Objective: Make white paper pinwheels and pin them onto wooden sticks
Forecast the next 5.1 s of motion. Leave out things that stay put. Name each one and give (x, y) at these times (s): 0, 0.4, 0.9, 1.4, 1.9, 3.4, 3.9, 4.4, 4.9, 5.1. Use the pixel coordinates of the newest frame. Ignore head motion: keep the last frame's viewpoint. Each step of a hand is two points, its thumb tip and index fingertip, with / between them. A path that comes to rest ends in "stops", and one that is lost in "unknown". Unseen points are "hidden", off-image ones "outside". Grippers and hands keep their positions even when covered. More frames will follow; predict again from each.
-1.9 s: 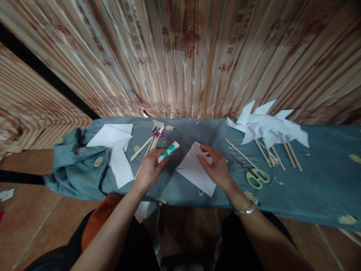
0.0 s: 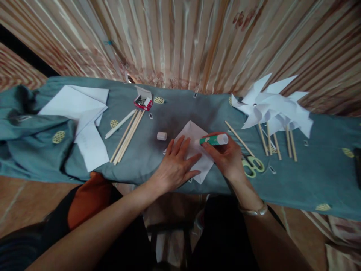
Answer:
green and white glue stick: (213, 140) (209, 141) (206, 141) (205, 142) (203, 144) (205, 152) (208, 151) (208, 150) (208, 147) (207, 146)
right hand: (203, 144)/(207, 139) (201, 145)/(204, 139) (198, 146)/(201, 140) (197, 146)/(200, 140) (195, 148)/(197, 141) (198, 156)/(198, 148) (200, 154)/(201, 147) (202, 153)/(202, 146) (201, 151)/(202, 144) (200, 150)/(202, 143)

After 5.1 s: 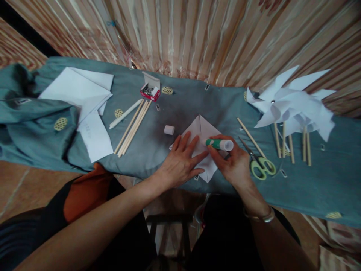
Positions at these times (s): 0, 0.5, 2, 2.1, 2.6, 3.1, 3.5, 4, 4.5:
green and white glue stick: (218, 144) (215, 143) (235, 124) (231, 124) (210, 128) (202, 133) (200, 133) (184, 133) (171, 127)
white glue stick cap: (169, 130) (169, 130) (169, 130) (170, 130) (175, 131) (178, 134) (180, 136) hidden hidden
left hand: (203, 172)/(208, 152) (204, 172)/(208, 152) (202, 167)/(208, 144) (189, 150)/(197, 132) (176, 136)/(177, 120) (178, 141)/(181, 131) (179, 142)/(182, 131) (176, 140)/(178, 130) (184, 162)/(188, 136)
right hand: (210, 147)/(213, 140) (208, 147)/(209, 139) (238, 122)/(239, 123) (234, 121)/(233, 122) (217, 129)/(215, 125) (207, 133)/(204, 131) (206, 134)/(202, 132) (198, 138)/(196, 131) (219, 156)/(211, 150)

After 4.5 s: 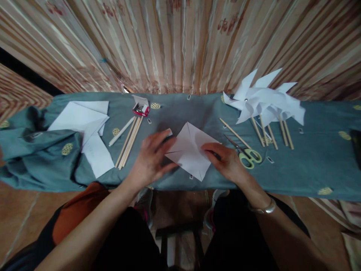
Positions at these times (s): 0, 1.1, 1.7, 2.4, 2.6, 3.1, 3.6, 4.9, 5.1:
left hand: (177, 165)/(175, 141) (189, 167)/(191, 165) (189, 162)/(193, 158) (188, 161)/(192, 159) (188, 161)/(191, 158) (188, 161)/(191, 159) (190, 163)/(192, 159) (176, 161)/(183, 156) (175, 160)/(184, 155)
right hand: (207, 154)/(200, 150) (206, 163)/(199, 157) (198, 157)/(198, 157) (198, 156)/(196, 155) (198, 155)/(195, 155) (197, 155)/(189, 150) (199, 157)/(188, 150) (215, 159)/(214, 150) (217, 155)/(214, 149)

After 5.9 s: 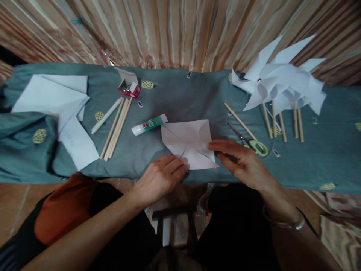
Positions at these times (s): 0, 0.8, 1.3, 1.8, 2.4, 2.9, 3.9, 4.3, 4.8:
left hand: (184, 172)/(188, 168) (186, 176)/(197, 167) (187, 176)/(195, 169) (187, 178)/(195, 171) (187, 177)/(195, 170) (188, 177)/(194, 170) (190, 176)/(191, 175) (189, 177)/(192, 173) (176, 168)/(181, 164)
right hand: (219, 155)/(207, 149) (199, 157)/(198, 158) (198, 155)/(198, 158) (197, 155)/(197, 157) (197, 156)/(190, 153) (200, 158)/(189, 152) (194, 160)/(185, 154) (213, 140)/(205, 125) (224, 140)/(219, 131)

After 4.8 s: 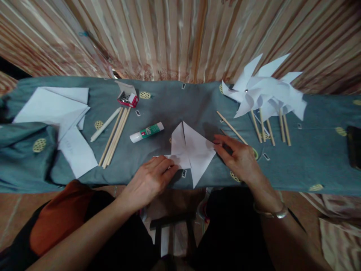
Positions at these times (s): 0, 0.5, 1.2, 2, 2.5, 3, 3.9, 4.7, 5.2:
left hand: (173, 173)/(178, 169) (171, 160)/(177, 154) (186, 179)/(189, 175) (183, 182)/(187, 179) (186, 184)/(192, 176) (187, 184)/(192, 176) (187, 184)/(192, 177) (186, 184)/(191, 179) (186, 183)/(190, 179)
right hand: (217, 146)/(213, 137) (216, 164)/(214, 154) (220, 162)/(208, 158) (198, 161)/(195, 162) (195, 158)/(192, 161) (194, 159)/(192, 159) (195, 159)/(190, 160) (197, 162)/(185, 158) (197, 163)/(185, 159)

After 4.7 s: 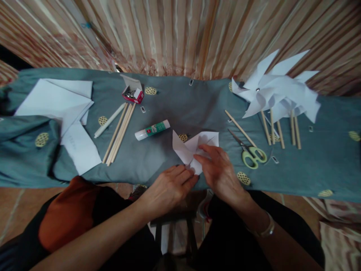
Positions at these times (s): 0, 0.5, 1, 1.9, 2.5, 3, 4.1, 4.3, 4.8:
left hand: (193, 185)/(197, 180) (192, 184)/(196, 180) (191, 185)/(196, 180) (192, 184)/(194, 181) (191, 185)/(193, 181) (190, 184)/(196, 180) (190, 184)/(194, 180) (190, 185)/(193, 181) (195, 173)/(199, 164)
right hand: (203, 163)/(191, 158) (204, 164)/(191, 159) (203, 166)/(190, 158) (203, 160)/(193, 156) (198, 163)/(188, 158) (217, 146)/(206, 132) (202, 160)/(203, 163) stops

